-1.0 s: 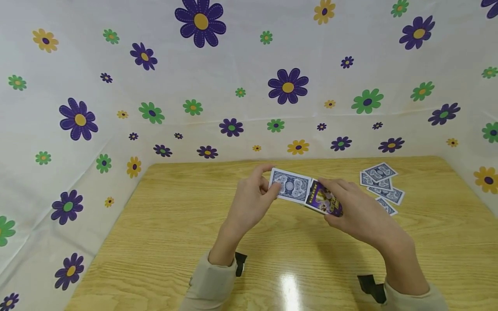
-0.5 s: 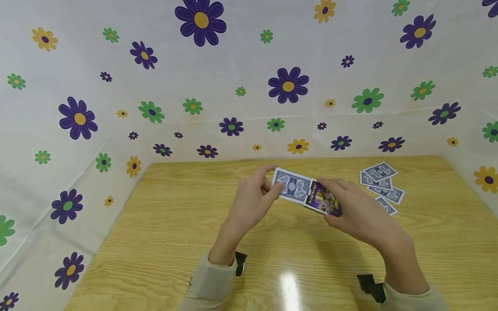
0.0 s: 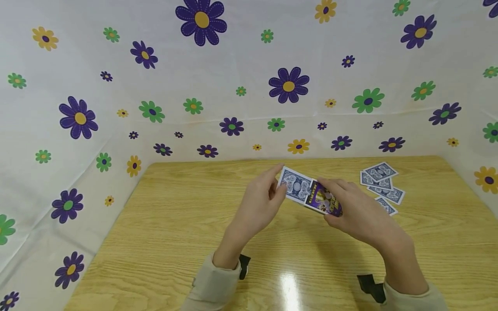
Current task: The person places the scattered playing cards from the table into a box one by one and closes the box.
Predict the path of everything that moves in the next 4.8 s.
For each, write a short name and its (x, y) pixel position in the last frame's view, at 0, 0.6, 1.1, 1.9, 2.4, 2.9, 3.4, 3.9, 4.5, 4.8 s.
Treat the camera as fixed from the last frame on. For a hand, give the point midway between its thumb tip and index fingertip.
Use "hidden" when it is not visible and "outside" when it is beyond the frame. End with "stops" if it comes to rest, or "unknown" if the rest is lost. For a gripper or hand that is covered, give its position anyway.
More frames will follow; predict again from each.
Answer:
purple playing card box: (325, 200) (326, 200) (326, 199) (327, 192) (328, 175) (313, 169) (286, 175) (278, 176) (267, 180) (259, 188)
blue-backed playing card: (298, 187) (306, 189) (314, 191) hidden hidden hidden hidden hidden hidden hidden
left hand: (275, 174) (283, 181) (290, 187) (295, 192) (297, 187) (293, 173) (279, 174) (272, 175) (263, 177) (255, 185)
right hand: (308, 195) (309, 195) (310, 194) (313, 188) (316, 172) (311, 169) (289, 180) (286, 187) (321, 178) (353, 197)

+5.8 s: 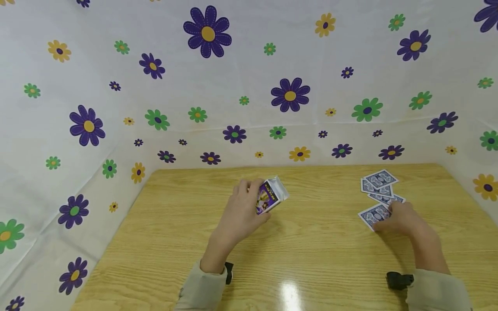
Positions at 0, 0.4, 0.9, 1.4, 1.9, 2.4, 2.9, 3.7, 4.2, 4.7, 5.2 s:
purple playing card box: (264, 199) (264, 199) (265, 200) (265, 201) (265, 201) (266, 202) (272, 201) (284, 207) stops
blue-backed playing card: (377, 216) (378, 217) (379, 220) (377, 225) (377, 227) (374, 213) (364, 181) (314, 188) (312, 190) (310, 191) (299, 193)
left hand: (258, 196) (259, 197) (259, 197) (259, 199) (260, 200) (261, 200) (267, 197) (278, 204) stops
right hand: (366, 216) (366, 218) (366, 218) (366, 222) (365, 224) (365, 203) (352, 179) (313, 187) (310, 188) (308, 189) (306, 186)

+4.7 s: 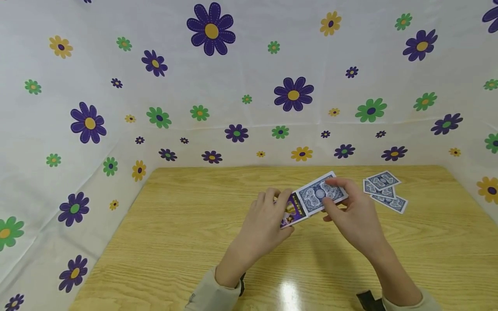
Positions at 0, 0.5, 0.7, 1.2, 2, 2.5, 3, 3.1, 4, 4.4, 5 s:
blue-backed playing card: (322, 194) (315, 196) (302, 200) hidden hidden hidden hidden hidden hidden hidden hidden
blue-backed playing card: (384, 180) (384, 180) (384, 180) (384, 180) (384, 180) (383, 182) (375, 185) (374, 188) (372, 198) (370, 193) (351, 183)
blue-backed playing card: (379, 188) (379, 188) (379, 188) (379, 188) (379, 188) (379, 188) (372, 193) (370, 195) (381, 203) stops
right hand: (311, 190) (310, 186) (310, 185) (308, 186) (323, 181) (364, 186) (357, 188) (356, 191) (361, 197) (359, 184) (342, 172)

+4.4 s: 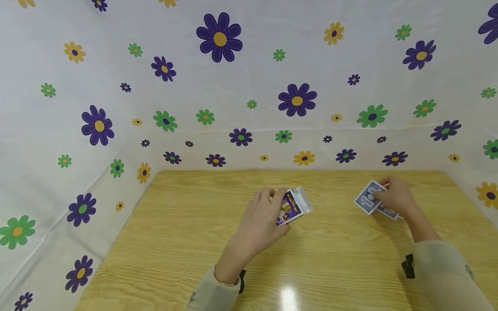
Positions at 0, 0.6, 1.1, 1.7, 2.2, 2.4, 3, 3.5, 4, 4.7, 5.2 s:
blue-backed playing card: (372, 196) (353, 186) (339, 184) (330, 189) (325, 192) (325, 193) (323, 195) (320, 196) (313, 199) hidden hidden
right hand: (360, 187) (345, 175) (333, 176) (322, 189) (317, 192) (316, 193) (314, 195) (311, 195) (307, 195) (310, 195) (313, 193)

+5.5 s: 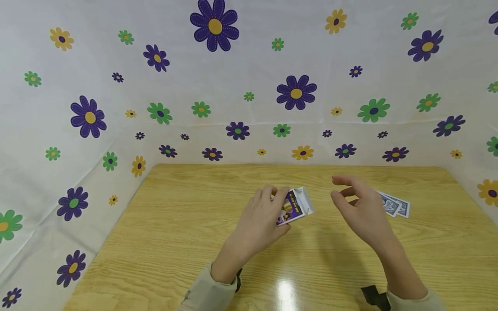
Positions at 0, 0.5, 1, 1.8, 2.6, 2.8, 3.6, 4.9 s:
blue-backed playing card: (386, 204) (386, 204) (382, 203) (386, 208) (388, 208) (382, 210) (363, 201) (319, 198)
right hand: (320, 184) (363, 183) (373, 204) (378, 209) (381, 209) (374, 204) (356, 182) (326, 192)

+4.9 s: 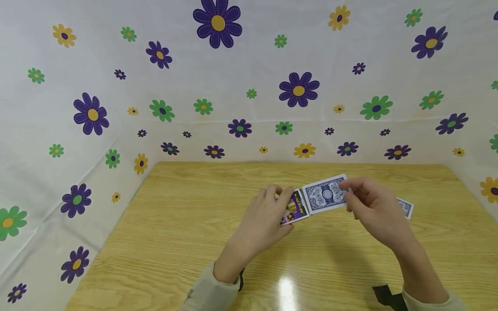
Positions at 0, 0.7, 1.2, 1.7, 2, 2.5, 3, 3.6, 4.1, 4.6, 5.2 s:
blue-backed playing card: (326, 194) (324, 196) (320, 198) (310, 198) (309, 198) (304, 200) hidden hidden hidden hidden hidden
right hand: (329, 189) (324, 193) (320, 195) (313, 196) (312, 195) (308, 199) (308, 201) (332, 187) (358, 188) (373, 203) (380, 208)

